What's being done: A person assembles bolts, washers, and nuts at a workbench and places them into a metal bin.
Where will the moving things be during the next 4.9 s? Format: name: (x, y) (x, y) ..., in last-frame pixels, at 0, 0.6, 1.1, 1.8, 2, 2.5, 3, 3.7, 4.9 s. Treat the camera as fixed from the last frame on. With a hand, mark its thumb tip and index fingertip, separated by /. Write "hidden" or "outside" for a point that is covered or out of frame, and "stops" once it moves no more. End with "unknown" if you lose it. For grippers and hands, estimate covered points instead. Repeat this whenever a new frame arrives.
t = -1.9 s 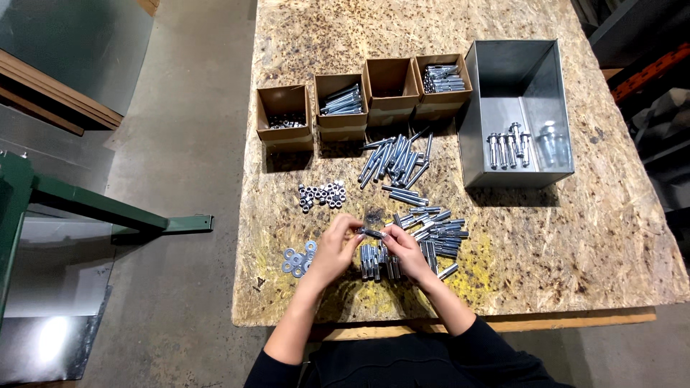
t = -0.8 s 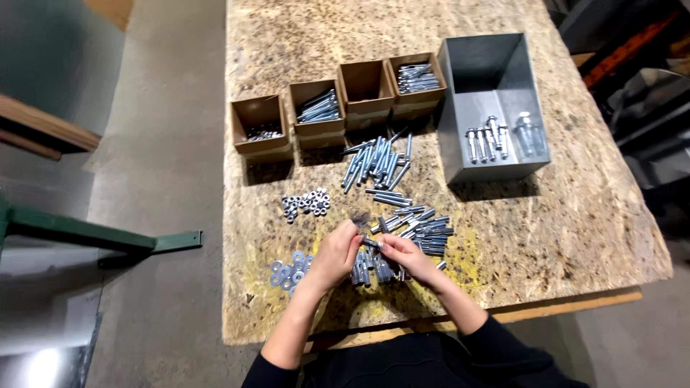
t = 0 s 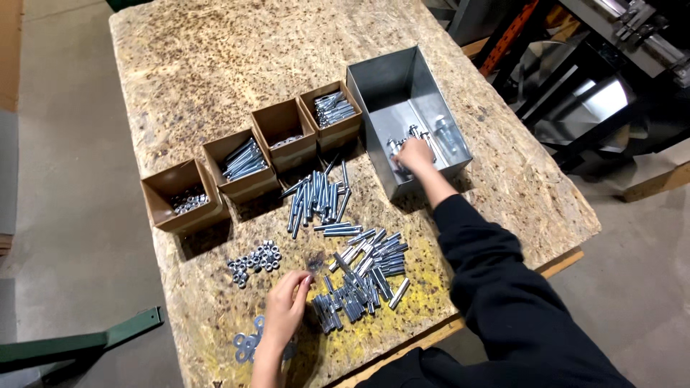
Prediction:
silver metal sleeve: (342, 258) (342, 258) (335, 261) (325, 265) (300, 270) (303, 273) (307, 277) (315, 278) (309, 296)
silver threaded bolt: hidden hidden hidden (341, 216) (347, 209) (329, 255) (318, 271) (312, 278) (307, 297)
left hand: (309, 283)/(315, 278) (304, 288)/(308, 282) (328, 272)/(345, 261) (315, 276)/(320, 269) (305, 273)/(303, 263) (306, 283)/(303, 264) (304, 289)/(301, 280) (260, 327)/(251, 317) (277, 328)/(267, 329)
right hand: (391, 156)/(400, 159) (391, 145)/(402, 149) (359, 237)/(358, 234) (348, 208)/(343, 207) (353, 206)/(353, 202) (339, 260)/(336, 254) (328, 273)/(326, 268) (323, 276)/(317, 278) (318, 291)/(312, 295)

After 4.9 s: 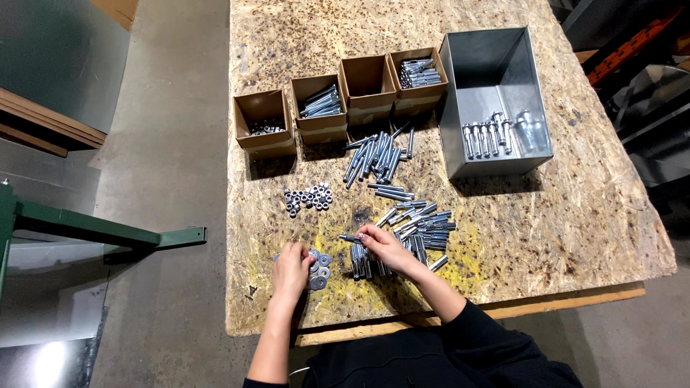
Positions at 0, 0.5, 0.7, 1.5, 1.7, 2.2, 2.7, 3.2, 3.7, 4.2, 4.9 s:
flat steel washer: (309, 257) (327, 236) (334, 230) (346, 230) (344, 230) (342, 232) (340, 230) (339, 232) (343, 229) stops
steel hex nut: hidden hidden hidden (297, 207) (297, 208) (300, 208) (332, 228) (335, 231) (339, 229) stops
left hand: (315, 262)/(306, 260) (324, 238)/(320, 235) (331, 237)/(331, 229) (300, 216)/(293, 212) (299, 222)/(295, 213) (304, 223)/(302, 206) (332, 228)/(333, 222) (336, 227)/(338, 243) (345, 233)/(345, 219) (338, 227)/(338, 224) (344, 227)/(350, 233)
right hand: (363, 237)/(357, 239) (350, 245)/(348, 241) (351, 241)/(348, 236) (355, 236)/(352, 232) (353, 236)/(350, 233) (352, 237)/(349, 234) (353, 238)/(351, 233) (358, 235)/(359, 231) (358, 235)/(355, 230) (358, 234)/(356, 229) (363, 234)/(361, 233)

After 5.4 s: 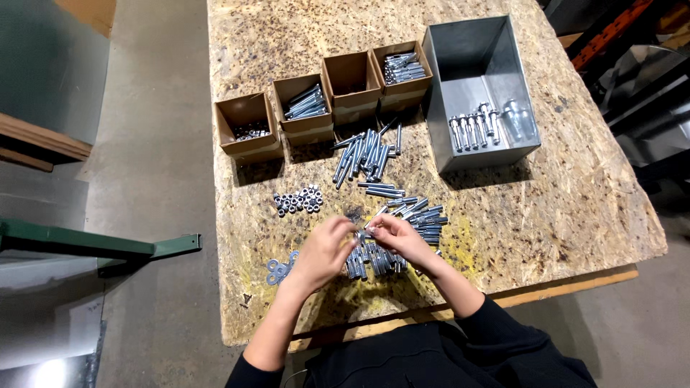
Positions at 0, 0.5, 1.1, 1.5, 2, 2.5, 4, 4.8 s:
silver metal sleeve: (364, 233) (363, 231) (469, 148) (480, 88) (479, 91) stops
silver threaded bolt: (363, 233) (362, 231) (469, 148) (481, 87) (479, 90) stops
flat steel washer: (358, 233) (357, 227) (440, 126) (480, 77) (472, 83) (480, 83) stops
steel hex nut: (355, 232) (355, 225) (439, 123) (480, 74) (480, 77) stops
silver metal sleeve: hidden hidden hidden hidden hidden hidden (370, 232) (305, 231)
left hand: (355, 240)/(354, 237) (356, 225)/(351, 235) (350, 217)/(354, 218) (323, 224)/(325, 226) (313, 231)/(316, 229) (322, 237)/(325, 236) (364, 242)/(365, 234) (290, 219)/(300, 216)
right hand: (371, 230)/(367, 232) (367, 234)/(367, 235) (470, 131)/(463, 137) (479, 95)/(480, 97) (479, 90)/(480, 88) (495, 69)/(492, 69) (395, 255)/(396, 243) (392, 144)/(405, 145)

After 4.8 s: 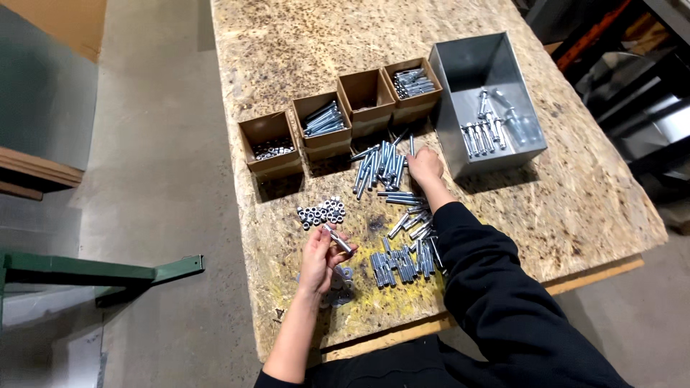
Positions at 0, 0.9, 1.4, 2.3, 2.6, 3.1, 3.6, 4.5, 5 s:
silver metal sleeve: (339, 240) (331, 233) (331, 235) (350, 245) (368, 243) (363, 258) (362, 251) stops
silver threaded bolt: (412, 145) (410, 171) (367, 246) (352, 246) (364, 241) (359, 257) (360, 250) stops
flat steel washer: hidden hidden hidden hidden (333, 275) (328, 262) (350, 248) stops
left hand: (325, 229)/(332, 227) (328, 235)/(322, 225) (326, 239)/(319, 229) (346, 252)/(342, 238) (337, 283)/(333, 266) (330, 261)/(328, 259) (345, 256)/(348, 245) (341, 247)/(337, 238) (345, 254)/(341, 245)
right hand: (406, 154)/(418, 154) (411, 184)/(412, 181) (382, 262)/(374, 249) (365, 257)/(360, 248) (377, 252)/(370, 247) (374, 264)/(368, 263) (372, 261)/(366, 257) (365, 256)/(363, 253) (368, 255)/(366, 252)

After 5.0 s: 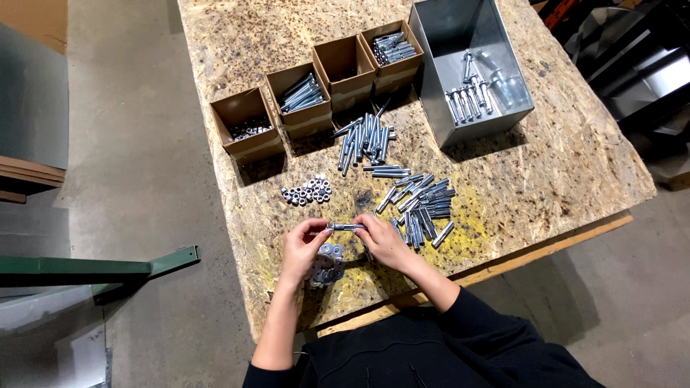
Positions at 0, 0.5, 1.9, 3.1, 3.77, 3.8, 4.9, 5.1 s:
silver metal sleeve: (346, 227) (346, 229) (344, 230) (354, 232) (470, 80) (469, 80) (467, 68) (467, 67)
silver threaded bolt: (344, 227) (345, 229) (342, 230) (353, 231) (470, 79) (469, 78) (467, 66) (467, 65)
flat steel washer: (333, 226) (333, 229) (334, 229) (344, 228) hidden hidden (466, 54) (468, 55)
steel hex nut: (329, 226) (329, 228) (330, 229) (341, 227) hidden hidden (466, 51) (468, 51)
left hand: (332, 232)/(328, 224) (332, 232)/(331, 225) (330, 231)/(332, 223) (344, 223)/(339, 235) (325, 212)/(330, 218) (324, 211)/(329, 218) (320, 205)/(324, 208) (337, 201)/(339, 203)
right hand: (356, 232)/(354, 229) (357, 233)/(355, 232) (356, 235)/(353, 235) (361, 239)/(360, 240) (467, 78)/(472, 86) (467, 76)/(473, 86) (454, 45)/(459, 41) (438, 68)/(434, 68)

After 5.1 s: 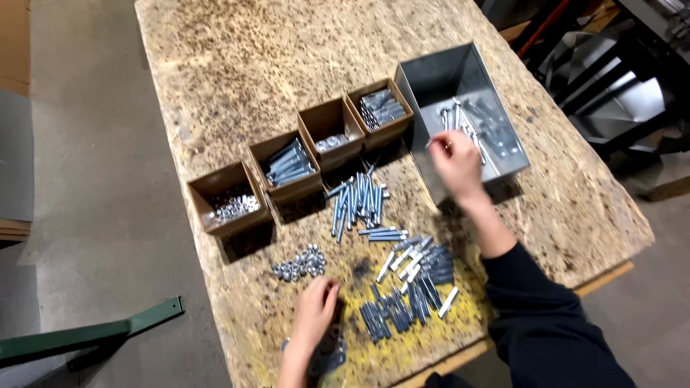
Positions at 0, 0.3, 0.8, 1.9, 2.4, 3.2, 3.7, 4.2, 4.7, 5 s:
silver metal sleeve: (385, 266) (385, 266) (376, 264) (312, 292) (322, 303) (358, 295) (352, 309) (350, 309) (350, 308) (354, 305)
silver threaded bolt: (387, 238) (387, 238) (388, 240) (351, 296) (348, 304) (355, 299) (349, 312) (347, 313) (347, 312) (352, 305)
flat steel washer: hidden hidden hidden hidden hidden (310, 330) (310, 319) (316, 315) (325, 307) (338, 310)
left hand: (337, 287)/(339, 288) (381, 284)/(373, 275) (378, 280)/(372, 278) (296, 301)/(295, 297) (310, 308)/(308, 300) (311, 337)/(305, 319) (309, 334)/(305, 327) (325, 323)/(309, 318) (331, 316)/(326, 310) (337, 318)/(337, 303)
right hand: (437, 144)/(432, 144) (405, 235)/(402, 232) (397, 237)/(400, 229) (372, 305)/(363, 297) (370, 311)/(363, 301) (373, 303)/(367, 303) (368, 314)/(365, 318) (366, 318)/(363, 321) (367, 318)/(365, 321) (369, 314)/(366, 315)

